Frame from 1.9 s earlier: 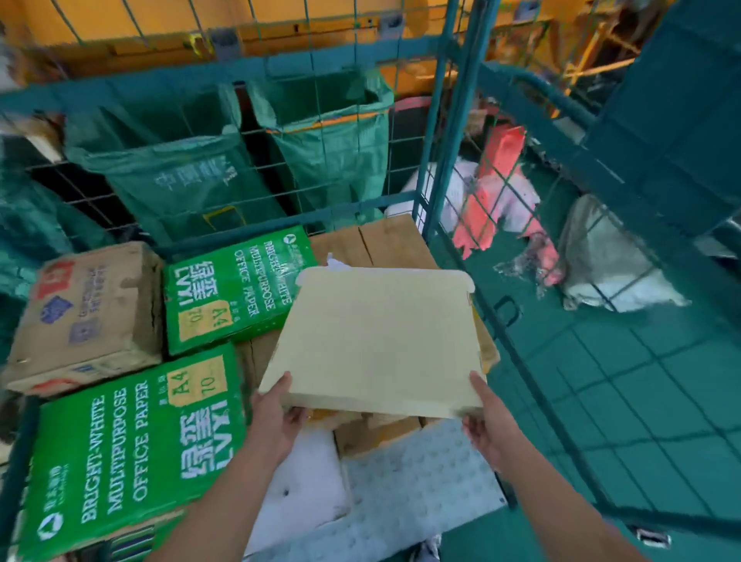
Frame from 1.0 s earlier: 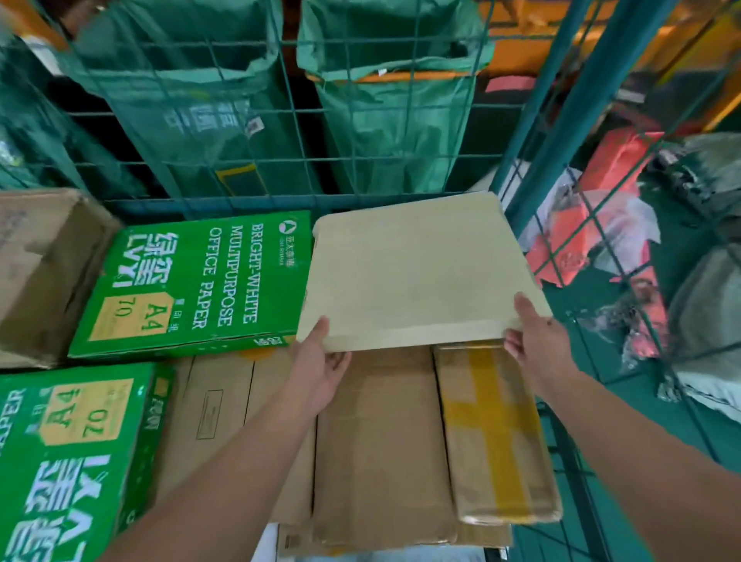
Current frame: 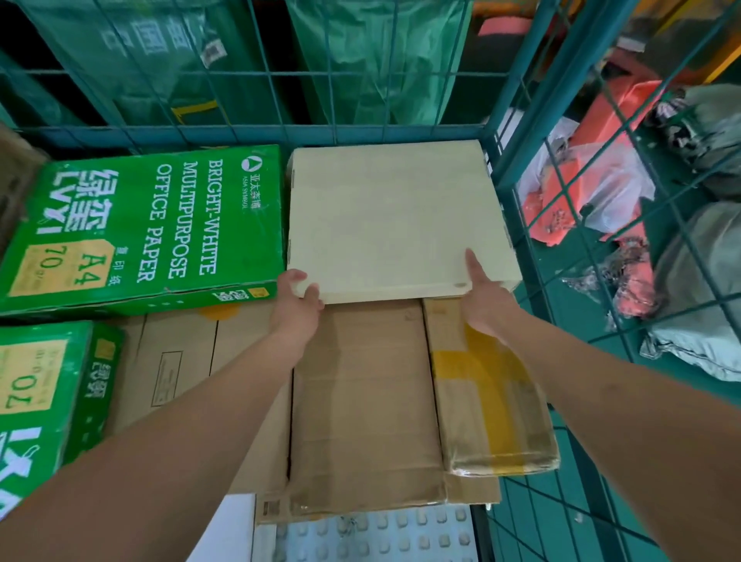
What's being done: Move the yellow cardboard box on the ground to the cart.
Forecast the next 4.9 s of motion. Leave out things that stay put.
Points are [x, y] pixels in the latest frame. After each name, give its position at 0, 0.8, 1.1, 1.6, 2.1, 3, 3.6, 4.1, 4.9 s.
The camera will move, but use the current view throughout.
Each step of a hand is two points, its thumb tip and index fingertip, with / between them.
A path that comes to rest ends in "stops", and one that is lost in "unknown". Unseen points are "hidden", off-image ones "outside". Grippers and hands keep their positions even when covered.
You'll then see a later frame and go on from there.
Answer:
left hand: [310, 286]/[307, 279] [132, 522]/[129, 468] outside unknown
right hand: [473, 301]/[473, 246] [257, 519]/[278, 435] outside unknown

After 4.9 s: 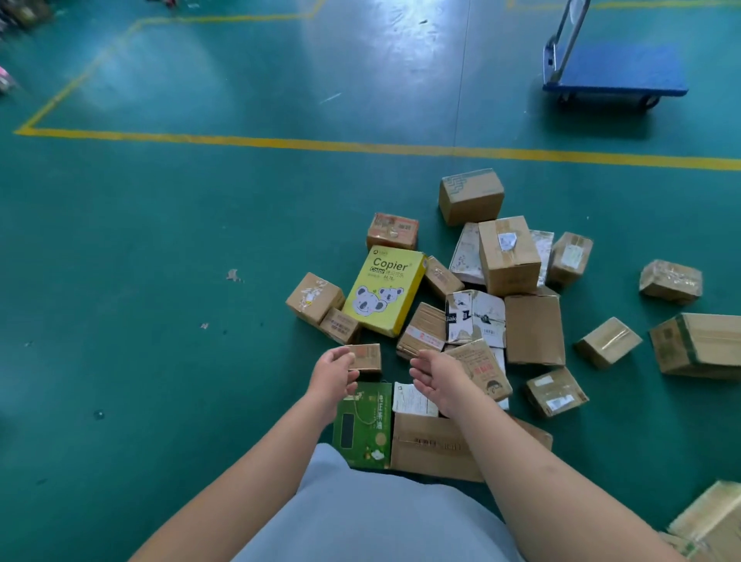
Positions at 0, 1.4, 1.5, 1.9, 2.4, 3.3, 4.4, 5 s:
yellow Copier paper box with koalas: [384, 289] [384, 289] [384, 289] [384, 290] [394, 278] [449, 294] outside outside
left hand: [349, 357]/[351, 351] [375, 318]/[376, 321] [376, 320]/[378, 323] [376, 320]/[376, 322] [358, 291]/[350, 302] [387, 259]/[382, 265] outside outside
right hand: [422, 356]/[415, 357] [391, 324]/[392, 328] [391, 324]/[399, 330] [385, 318]/[399, 329] [398, 295]/[405, 310] [431, 331]/[424, 341] outside outside

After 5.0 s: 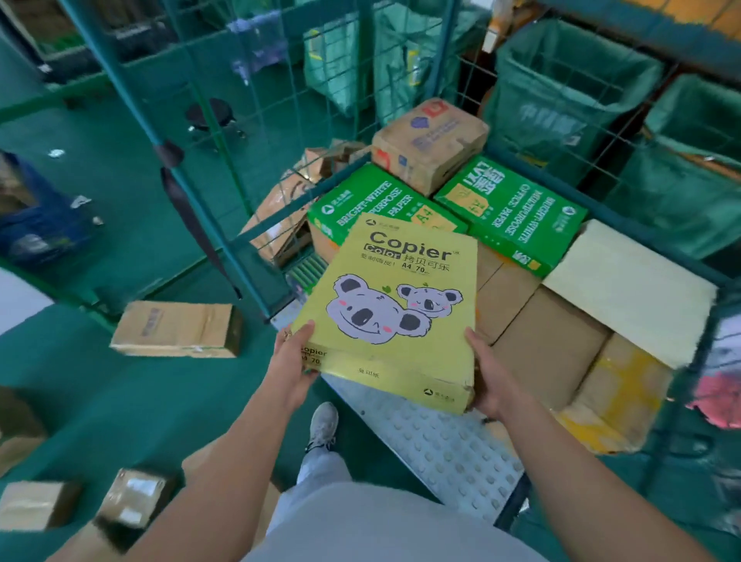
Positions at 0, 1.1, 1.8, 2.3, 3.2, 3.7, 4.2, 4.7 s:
yellow Copier paper box with koalas: [394, 307] [540, 311] [522, 306] [513, 304] [512, 313] [509, 313] [508, 308] [507, 306]
left hand: [318, 327]/[309, 331] [465, 282]/[454, 301] [454, 267]/[445, 277] [447, 273]/[440, 288] [447, 284]/[442, 306] [442, 280]/[440, 300] [452, 284]/[437, 305] [447, 256]/[441, 273]
right hand: [463, 331]/[442, 340] [530, 334]/[512, 329] [549, 342]/[531, 355] [533, 351]/[519, 356] [518, 361]/[514, 363] [511, 354]/[505, 357] [511, 334]/[501, 343] [511, 292]/[502, 300]

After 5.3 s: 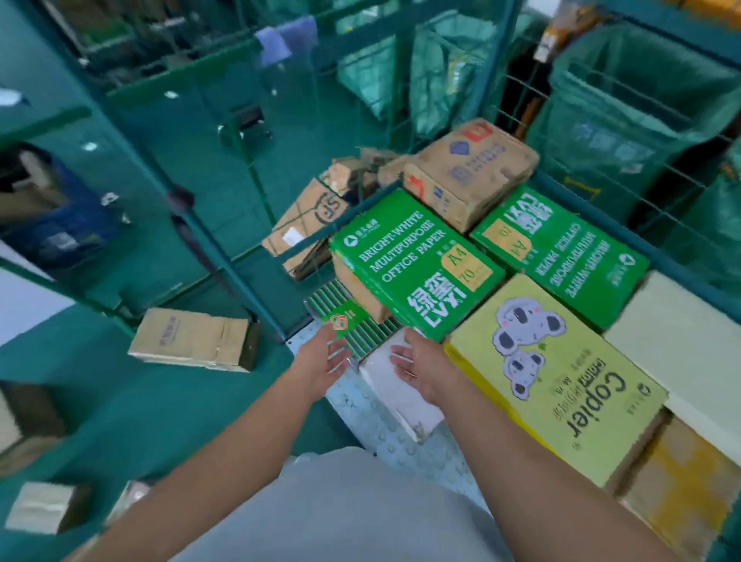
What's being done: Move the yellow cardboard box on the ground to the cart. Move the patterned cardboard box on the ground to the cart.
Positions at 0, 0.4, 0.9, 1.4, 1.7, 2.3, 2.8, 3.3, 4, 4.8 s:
left hand: [332, 325]/[342, 336] [188, 353]/[197, 359] outside/[13, 477] outside outside outside outside outside outside outside
right hand: [405, 330]/[397, 340] [248, 342]/[248, 353] [48, 422]/[60, 426] outside outside outside outside outside outside outside

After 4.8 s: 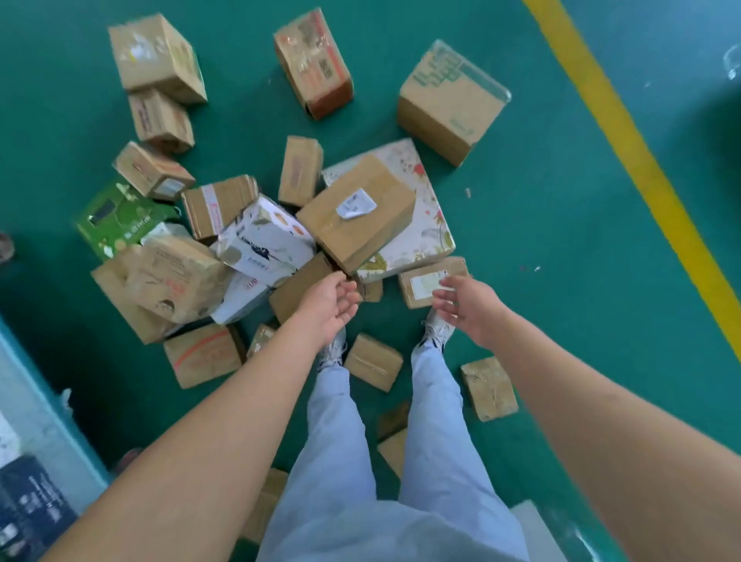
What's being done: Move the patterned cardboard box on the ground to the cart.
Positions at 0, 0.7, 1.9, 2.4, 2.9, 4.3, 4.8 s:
white floral patterned box: [399, 214] [409, 218] [371, 266] [314, 302] [230, 400] outside outside
left hand: [347, 278]/[353, 284] [377, 265]/[362, 269] [302, 288]/[292, 299] [198, 389]/[206, 399] outside outside outside
right hand: [447, 284]/[439, 287] [448, 245]/[451, 247] [416, 270]/[431, 279] [364, 305]/[378, 308] [229, 419]/[244, 405] outside outside

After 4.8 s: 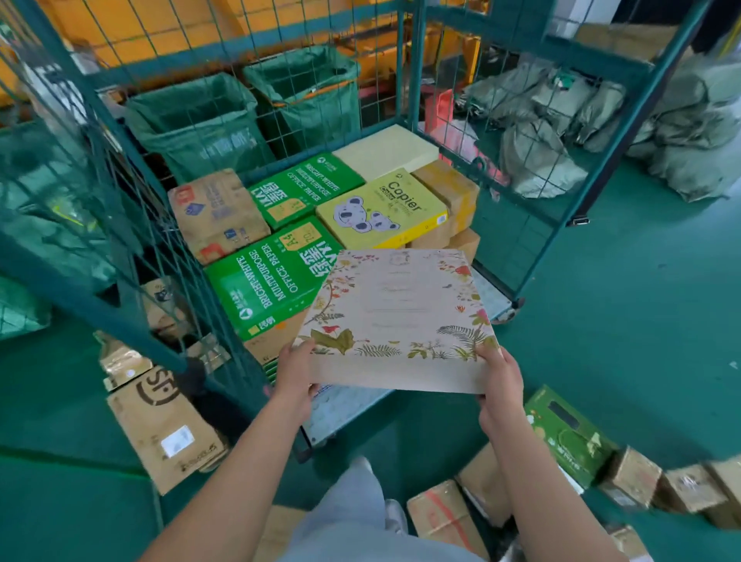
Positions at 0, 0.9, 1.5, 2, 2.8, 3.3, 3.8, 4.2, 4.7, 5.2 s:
white floral patterned box: [396, 316] [360, 190] [392, 154] [353, 173] [328, 184] [309, 161] [327, 146] [334, 144] [341, 150] [303, 166]
left hand: [311, 341]/[305, 339] [305, 221]/[302, 227] [356, 188]/[344, 196] [331, 210]/[317, 220] [303, 226]/[289, 228] [281, 200]/[267, 203] [321, 178]/[309, 200] [360, 160]/[352, 175] [315, 171]/[324, 187] [296, 196]/[295, 202]
right hand: [478, 346]/[482, 344] [410, 195]/[420, 198] [441, 152]/[447, 159] [403, 169]/[406, 171] [386, 187]/[389, 191] [361, 160]/[365, 169] [366, 117]/[374, 124] [363, 157]/[378, 152] [378, 146]/[383, 149] [349, 165]/[358, 171]

